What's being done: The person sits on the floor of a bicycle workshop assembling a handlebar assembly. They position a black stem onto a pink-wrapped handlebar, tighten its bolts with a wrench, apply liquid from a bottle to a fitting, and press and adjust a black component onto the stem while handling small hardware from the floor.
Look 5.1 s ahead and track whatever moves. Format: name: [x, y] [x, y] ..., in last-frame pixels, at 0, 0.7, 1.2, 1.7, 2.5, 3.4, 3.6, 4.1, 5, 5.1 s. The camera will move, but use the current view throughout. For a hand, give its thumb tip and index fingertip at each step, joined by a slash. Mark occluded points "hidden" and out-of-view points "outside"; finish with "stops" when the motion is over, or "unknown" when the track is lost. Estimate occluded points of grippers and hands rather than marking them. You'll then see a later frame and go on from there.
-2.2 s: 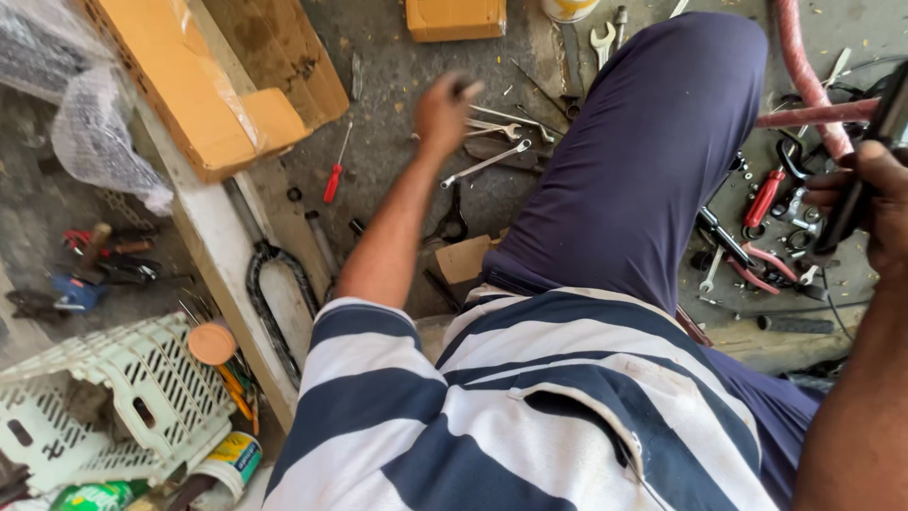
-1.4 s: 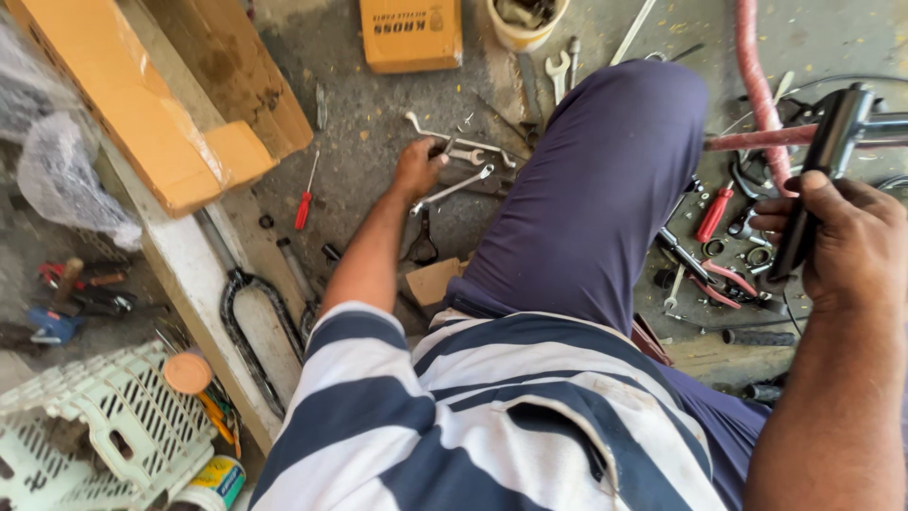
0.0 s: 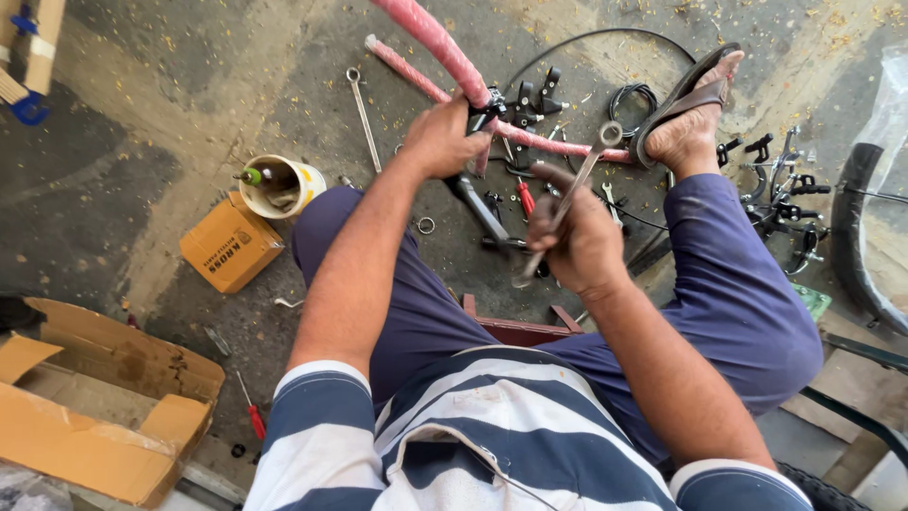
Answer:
silver offset ring wrench: [567, 203] [587, 144] [603, 141] [611, 152] [609, 149] [501, 199] [589, 138] [579, 166] [593, 175] [609, 153]
pink-wrapped handlebar with black stem: [485, 111] [483, 137] [489, 148] [489, 141] [499, 147] [480, 131] [487, 135] [470, 152] [498, 154] [503, 153]
left hand: [486, 138]/[477, 110] [491, 160]/[476, 146] [497, 170]/[486, 147] [496, 160]/[484, 144] [513, 172]/[494, 146] [485, 157]/[469, 144] [487, 162]/[479, 144] [469, 175]/[464, 156] [489, 181]/[484, 167] [494, 180]/[492, 165]
right hand: [578, 185]/[545, 170] [539, 162]/[554, 162] [546, 150]/[559, 146] [560, 168]/[560, 160] [557, 162]/[568, 156] [496, 187]/[497, 180] [528, 173]/[533, 166] [595, 176]/[630, 169] [530, 199]/[537, 194] [542, 193]/[548, 188]

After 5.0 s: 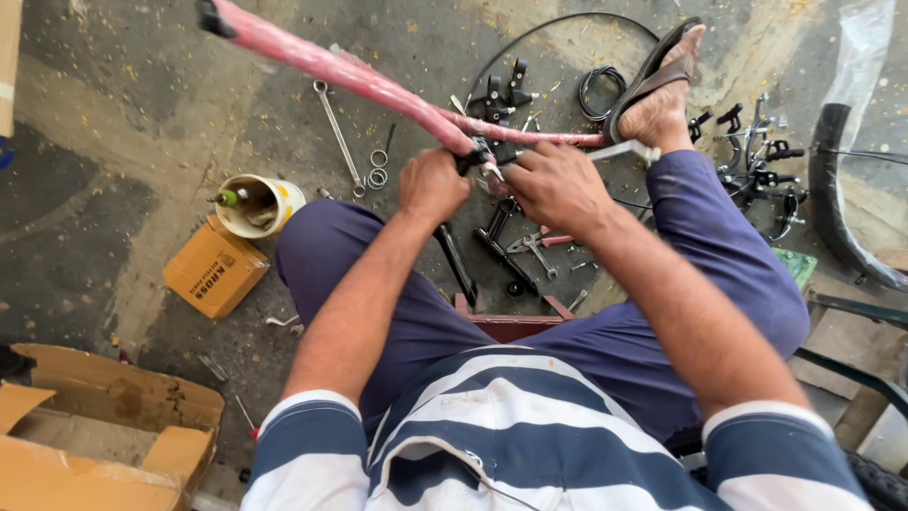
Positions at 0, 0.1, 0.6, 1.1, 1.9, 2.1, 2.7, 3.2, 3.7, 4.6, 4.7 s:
silver offset ring wrench: [570, 162] [583, 139] [589, 167] [487, 204] [605, 173] [576, 183] [524, 206] [620, 183] [594, 198] [601, 196] [622, 171]
pink-wrapped handlebar with black stem: [472, 150] [478, 149] [484, 156] [481, 164] [500, 156] [481, 160] [510, 157] [518, 160] [500, 167] [509, 152] [514, 152]
left hand: [467, 178]/[460, 165] [471, 177]/[468, 162] [482, 176]/[475, 160] [471, 178]/[461, 170] [500, 175]/[495, 159] [476, 182]/[472, 170] [505, 177]/[498, 157] [504, 176]/[506, 149] [494, 188]/[490, 174] [505, 176]/[496, 156] [510, 171]/[502, 153]
right hand: [508, 191]/[515, 186] [520, 185]/[525, 179] [533, 190]/[565, 188] [454, 195]/[464, 192] [537, 194]/[546, 182] [592, 202]/[623, 204] [508, 215]/[510, 204] [565, 211]/[569, 197] [587, 218]/[616, 220] [549, 219]/[544, 192] [561, 215]/[560, 188]

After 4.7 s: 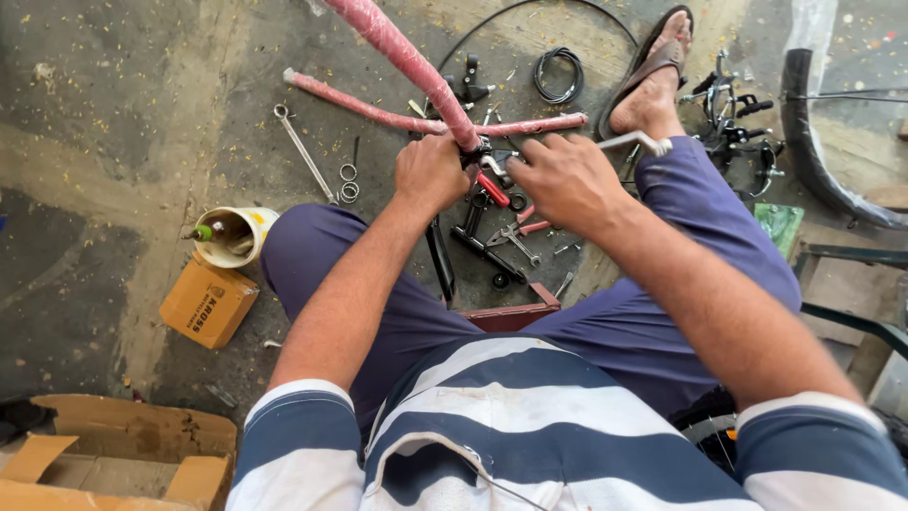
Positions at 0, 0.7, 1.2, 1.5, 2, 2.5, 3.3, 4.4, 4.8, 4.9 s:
silver offset ring wrench: [579, 152] [505, 205] [514, 212] [579, 163] [586, 170] [554, 203] [581, 165] [494, 206] [582, 164] [581, 169]
pink-wrapped handlebar with black stem: [474, 148] [443, 174] [465, 151] [479, 155] [492, 164] [460, 167] [477, 154] [461, 152] [482, 159] [477, 158]
left hand: [473, 166]/[463, 150] [437, 196]/[432, 185] [470, 169]/[460, 154] [472, 170]/[470, 153] [470, 177]/[476, 158] [451, 182]/[453, 170] [474, 166]/[464, 150] [460, 170]/[452, 159] [473, 171]/[471, 159] [470, 175]/[468, 164]
right hand: [526, 204]/[521, 177] [481, 208]/[489, 189] [492, 217]/[490, 201] [534, 195]/[538, 185] [538, 192]/[548, 186] [572, 210]/[588, 209] [522, 198]/[526, 184] [477, 212]/[483, 200] [522, 191]/[533, 195] [516, 186]/[527, 183]

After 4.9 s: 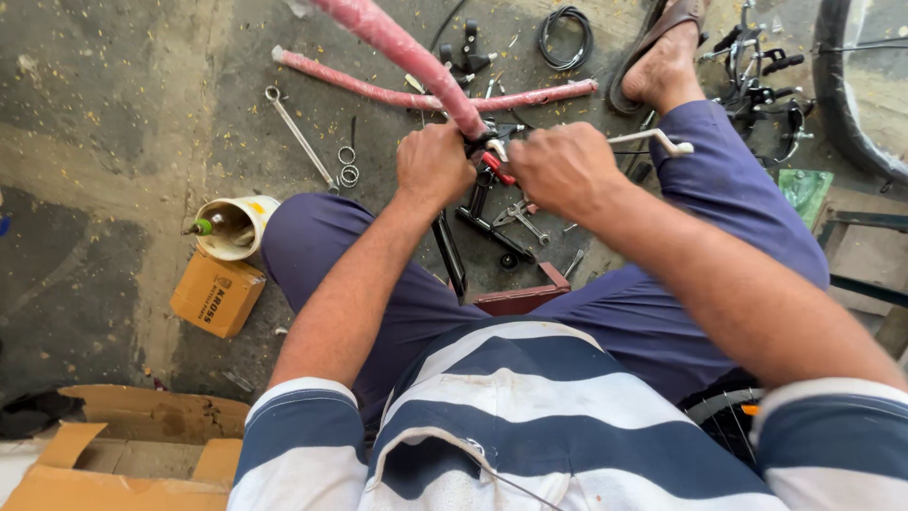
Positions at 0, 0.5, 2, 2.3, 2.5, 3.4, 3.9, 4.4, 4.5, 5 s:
silver offset ring wrench: [589, 145] [530, 178] [548, 156] [543, 179] [554, 220] [703, 138] [776, 108] [676, 149] [657, 157] [534, 200]
pink-wrapped handlebar with black stem: [478, 136] [465, 161] [479, 142] [477, 126] [481, 124] outside [784, 31] [746, 79] stops
left hand: [472, 154]/[469, 143] [460, 181]/[459, 169] [477, 165]/[470, 148] [483, 152]/[468, 127] [483, 145]/[471, 119] [518, 164]/[504, 152] [484, 214]/[467, 206] [467, 197]/[460, 189] [475, 202]/[460, 192] [493, 213]/[475, 194]
right hand: [520, 166]/[531, 162] [505, 195]/[528, 181] [524, 171]/[549, 164] [521, 184]/[518, 181] [513, 211]/[521, 204] [709, 49]/[709, 57] [809, 25]/[786, 43] unknown

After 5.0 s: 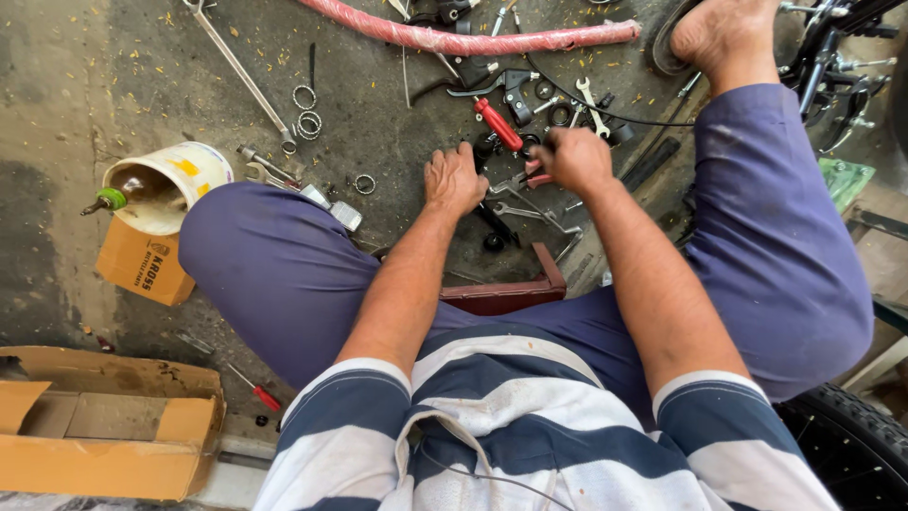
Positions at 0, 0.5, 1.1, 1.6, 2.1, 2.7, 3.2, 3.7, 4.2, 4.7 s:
silver offset ring wrench: [536, 173] [536, 211] stops
black handlebar stem: [480, 207] [467, 135] [317, 214] [204, 321] [194, 311] [249, 252] [366, 218] [397, 199] stops
oil bottle with green cap: [132, 190] [132, 190] [132, 190] [132, 190] [168, 199] [339, 28] [509, 124] [516, 104] [527, 91] [529, 89]
left hand: [485, 174]/[466, 147] [484, 130]/[463, 94] [309, 142]/[308, 161] [196, 264]/[187, 269] [189, 246]/[183, 252] [256, 165]/[248, 154] [393, 110]/[367, 97] [430, 99]/[404, 87] [433, 99]/[406, 89] [439, 100]/[412, 85]
right hand: [526, 152]/[546, 147] [528, 126]/[538, 120] [444, 151]/[448, 123] [203, 195]/[147, 147] [192, 204]/[155, 177] [344, 56]/outside [567, 149]/[525, 54] [569, 130]/[527, 55] [588, 124]/[534, 52] [590, 136]/[538, 61]

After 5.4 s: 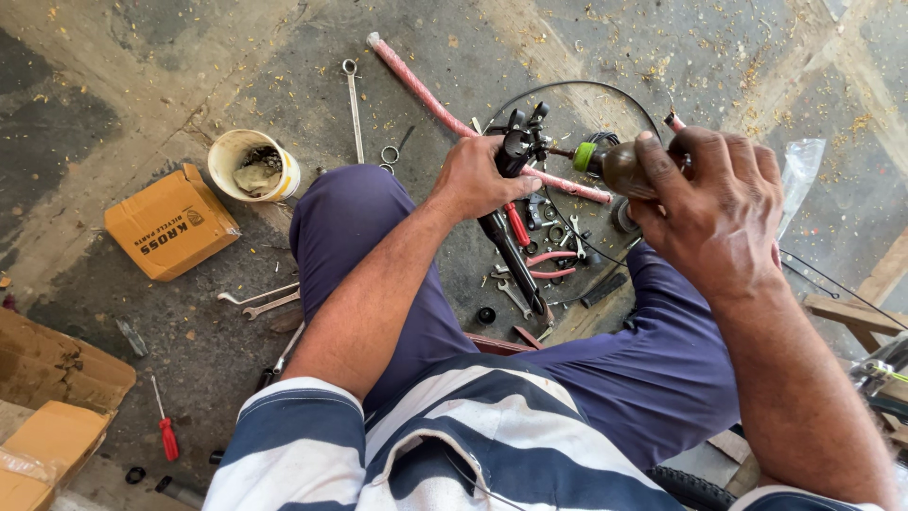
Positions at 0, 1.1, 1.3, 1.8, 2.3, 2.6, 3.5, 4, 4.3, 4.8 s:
pink-wrapped handlebar: [468, 136] [468, 136] [468, 136] [475, 152] [541, 133] [617, 218] [594, 251] [598, 248] [599, 245] [596, 266]
black handlebar stem: [494, 220] [437, 272] [438, 277] [417, 257] [414, 190] [412, 154] [432, 122] [436, 123] [435, 123] [474, 133]
oil bottle with green cap: [627, 166] [250, 148] stops
left hand: [535, 185]/[516, 170] [464, 234]/[444, 213] [467, 245]/[442, 230] [443, 229]/[412, 218] [437, 161]/[404, 150] [438, 122]/[399, 114] [449, 112]/[422, 94] [453, 112]/[425, 95] [456, 111]/[426, 97] [492, 137]/[471, 114]
right hand: [638, 202]/[649, 144] [241, 172]/[247, 104] [341, 169]/[336, 128] [531, 192]/[546, 169] [557, 236]/[569, 232] [661, 336]/[647, 344] [661, 400]/[639, 400] [663, 407]/[641, 400] [663, 407]/[642, 397] [634, 390]/[613, 393]

